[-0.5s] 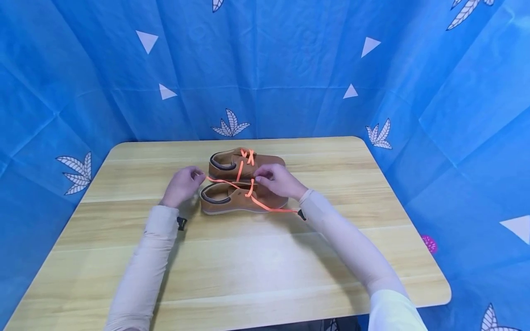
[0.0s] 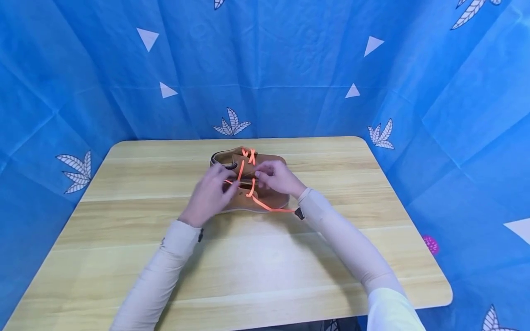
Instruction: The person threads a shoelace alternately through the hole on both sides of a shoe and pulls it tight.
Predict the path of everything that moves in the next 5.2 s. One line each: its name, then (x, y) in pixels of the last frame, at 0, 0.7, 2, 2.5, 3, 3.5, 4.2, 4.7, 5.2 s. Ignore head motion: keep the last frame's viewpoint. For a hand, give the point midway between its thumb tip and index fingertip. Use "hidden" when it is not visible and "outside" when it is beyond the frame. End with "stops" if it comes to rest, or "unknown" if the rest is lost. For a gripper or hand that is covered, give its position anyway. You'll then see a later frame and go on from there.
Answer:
left hand: (231, 180) (246, 196) (235, 178) (236, 192) (232, 190) (218, 184) (201, 173) (194, 176) (198, 190)
right hand: (251, 176) (249, 190) (250, 188) (246, 199) (248, 194) (267, 198) (267, 196) (267, 197) (275, 195)

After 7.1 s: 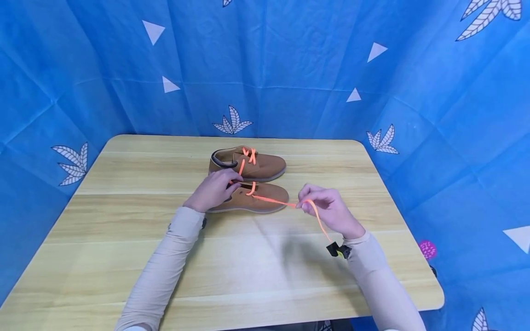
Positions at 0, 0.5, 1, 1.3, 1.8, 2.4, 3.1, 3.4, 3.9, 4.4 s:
orange shoelace: (280, 202) (276, 181) (273, 174) (271, 172) (263, 181) (255, 187) (257, 177) (257, 177) (255, 198) (263, 198)
left hand: (238, 184) (238, 184) (265, 187) (266, 185) (264, 179) (247, 163) (238, 158) (234, 159) (244, 166) (240, 181)
right hand: (295, 208) (295, 165) (281, 138) (269, 146) (251, 161) (246, 196) (243, 170) (247, 176) (245, 165) (252, 162)

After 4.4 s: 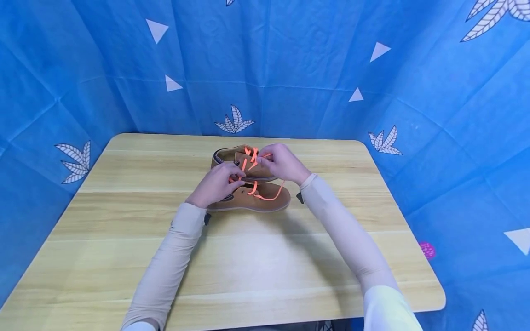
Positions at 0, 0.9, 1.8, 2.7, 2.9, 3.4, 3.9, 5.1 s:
left hand: (242, 181) (242, 180) (242, 180) (241, 179) (238, 182) (240, 194) (243, 193) (242, 187)
right hand: (254, 162) (253, 170) (251, 172) (249, 178) (249, 178) (247, 182) (248, 183) (268, 199)

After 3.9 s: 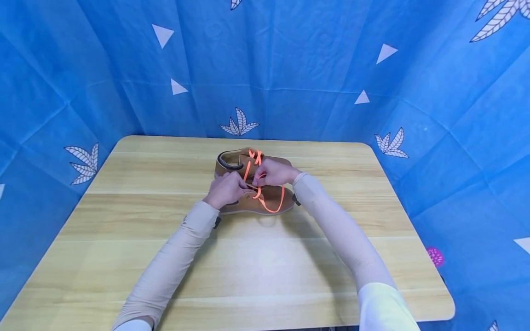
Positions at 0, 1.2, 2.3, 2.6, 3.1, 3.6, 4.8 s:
orange shoelace: (263, 201) (262, 194) (255, 192) (253, 196) (252, 199) (249, 198) (253, 195)
left hand: (247, 195) (245, 190) (234, 228) (228, 246) (217, 256) (207, 257) (255, 190)
right hand: (251, 185) (271, 201) (272, 202) (272, 202) (272, 201) (273, 200) (256, 197)

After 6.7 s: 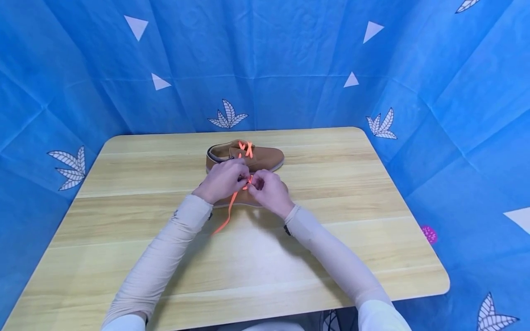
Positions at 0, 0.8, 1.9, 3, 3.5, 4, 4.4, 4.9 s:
orange shoelace: (244, 187) (242, 188) (241, 188) (240, 193) (242, 195) (240, 205) (249, 179) (250, 181)
left hand: (243, 183) (244, 177) (227, 201) (227, 236) (228, 243) (231, 231) (225, 184) (233, 192)
right hand: (248, 187) (247, 186) (256, 186) (259, 188) (254, 184) (232, 222) (233, 165) (239, 170)

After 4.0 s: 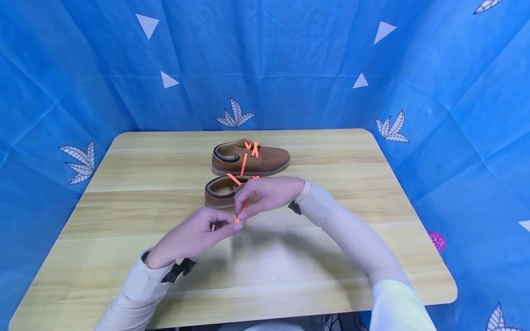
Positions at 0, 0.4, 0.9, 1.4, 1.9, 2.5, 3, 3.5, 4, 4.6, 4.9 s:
orange shoelace: (244, 205) (254, 179) (255, 180) (255, 182) (255, 182) (254, 186) (253, 184) (253, 182) (249, 183) (243, 191) (242, 195)
left hand: (234, 231) (230, 183) (238, 192) (237, 191) (238, 193) (235, 195) (237, 199) (237, 202) (235, 215) (214, 251) (205, 266)
right hand: (236, 223) (238, 164) (244, 170) (244, 179) (244, 181) (245, 185) (243, 181) (268, 185) (268, 189) (268, 190) unknown

